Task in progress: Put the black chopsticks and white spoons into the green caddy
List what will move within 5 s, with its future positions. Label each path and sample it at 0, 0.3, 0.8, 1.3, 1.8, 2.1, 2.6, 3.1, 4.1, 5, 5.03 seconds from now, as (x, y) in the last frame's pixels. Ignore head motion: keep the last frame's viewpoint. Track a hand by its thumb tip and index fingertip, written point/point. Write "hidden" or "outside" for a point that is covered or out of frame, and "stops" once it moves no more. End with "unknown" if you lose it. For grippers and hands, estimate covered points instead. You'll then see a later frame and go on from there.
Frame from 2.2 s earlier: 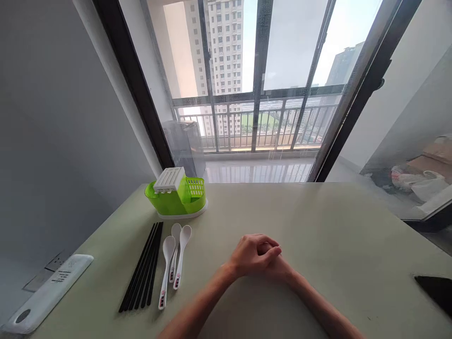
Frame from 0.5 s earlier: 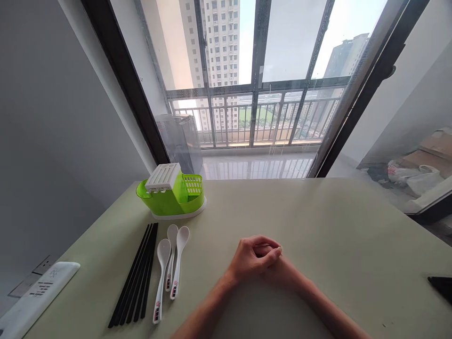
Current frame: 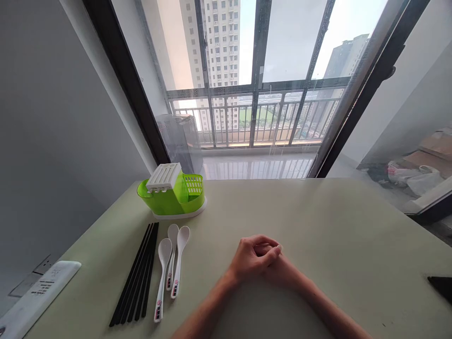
left hand: (280, 251)/(283, 247) (279, 251)/(283, 247) (280, 250)/(282, 248) (279, 249)/(283, 247) (278, 249)/(282, 247) (277, 253)/(282, 247) (166, 234)/(164, 226) (146, 267)/(121, 259) (139, 274)/(130, 274) (133, 273)/(132, 273) (133, 273)/(132, 273)

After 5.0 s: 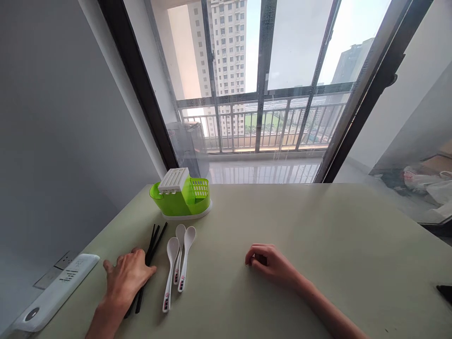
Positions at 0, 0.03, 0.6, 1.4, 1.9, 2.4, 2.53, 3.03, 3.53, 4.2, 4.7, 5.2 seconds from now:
bunch of black chopsticks: (148, 261) (148, 261) (138, 260) (225, 271) (242, 270) (235, 281) stops
three white spoons: (177, 262) (177, 262) (177, 262) (177, 262) (177, 262) (177, 262) (177, 262) (179, 255) (182, 252) (191, 247) (193, 246) hidden
left hand: (146, 266)/(144, 266) (146, 266)/(144, 266) (134, 267)/(138, 262) (214, 284)/(222, 274) (233, 287)/(237, 274) (222, 284)/(225, 270) (217, 275)/(217, 264) (182, 262)/(168, 266) (182, 259)/(177, 260) (186, 257)/(186, 256) (189, 257)/(188, 251) unknown
right hand: (256, 264)/(248, 269) (256, 264)/(248, 269) (257, 263)/(249, 269) (266, 238)/(260, 240) (271, 233)/(265, 233) (270, 234)/(264, 234) (270, 234)/(264, 235) stops

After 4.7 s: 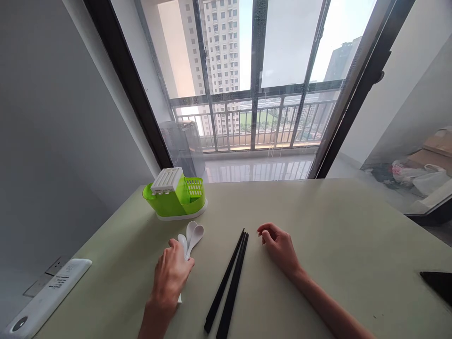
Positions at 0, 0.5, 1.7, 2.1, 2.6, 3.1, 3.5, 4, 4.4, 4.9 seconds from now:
three white spoons: (188, 247) hidden hidden (269, 259) (270, 276) stops
green utensil caddy: (174, 196) (174, 196) (174, 196) (174, 196) (174, 196) (176, 195) (191, 195) (248, 195) (268, 198) (266, 201)
right hand: (264, 232)/(258, 234) (263, 233)/(257, 235) (263, 225)/(260, 223) (264, 230)/(259, 226) (278, 222)/(274, 219) (290, 217)/(285, 216) (287, 218)/(283, 217) (286, 218)/(281, 217) (299, 214)/(298, 212) (302, 213)/(300, 215)

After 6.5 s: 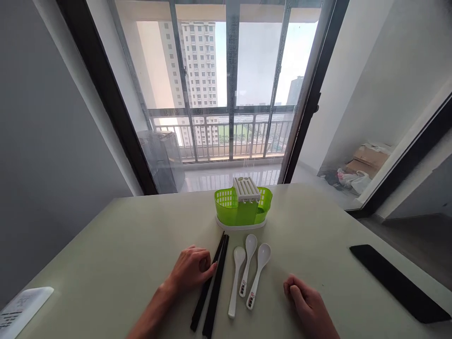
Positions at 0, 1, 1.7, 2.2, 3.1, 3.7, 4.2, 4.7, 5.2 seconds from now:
pair of black chopsticks: (208, 280) (208, 273) (207, 272) (206, 271) (197, 266) (181, 245) (181, 240) (192, 233) (200, 235)
left hand: (214, 264)/(205, 270) (211, 264)/(205, 272) (211, 266)/(204, 271) (214, 260)/(206, 271) (200, 257)/(197, 261) (180, 245)/(181, 246) (183, 240)/(186, 237) (195, 237)/(193, 233) (202, 239)/(201, 235)
right hand: (287, 284)/(291, 300) (285, 288)/(285, 299) stops

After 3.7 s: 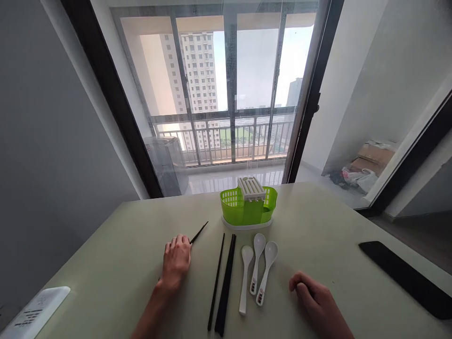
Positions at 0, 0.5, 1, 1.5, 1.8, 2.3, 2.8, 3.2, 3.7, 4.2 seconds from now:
pair of black chopsticks: (189, 244) (189, 239) (201, 230) (209, 232) (212, 240) (241, 267) stops
left hand: (189, 244)/(189, 245) (192, 239)/(195, 237) (205, 234)/(202, 231) (211, 236)/(209, 233) (209, 235)/(207, 228) (240, 259)/(239, 258) stops
right hand: (295, 283)/(293, 294) (296, 283)/(293, 295) (295, 283)/(294, 295) (295, 283)/(293, 294) (295, 284)/(293, 295) (271, 295)/(258, 295) (267, 295)/(256, 289) (267, 296)/(257, 289) (268, 296)/(256, 290) (268, 296)/(257, 294)

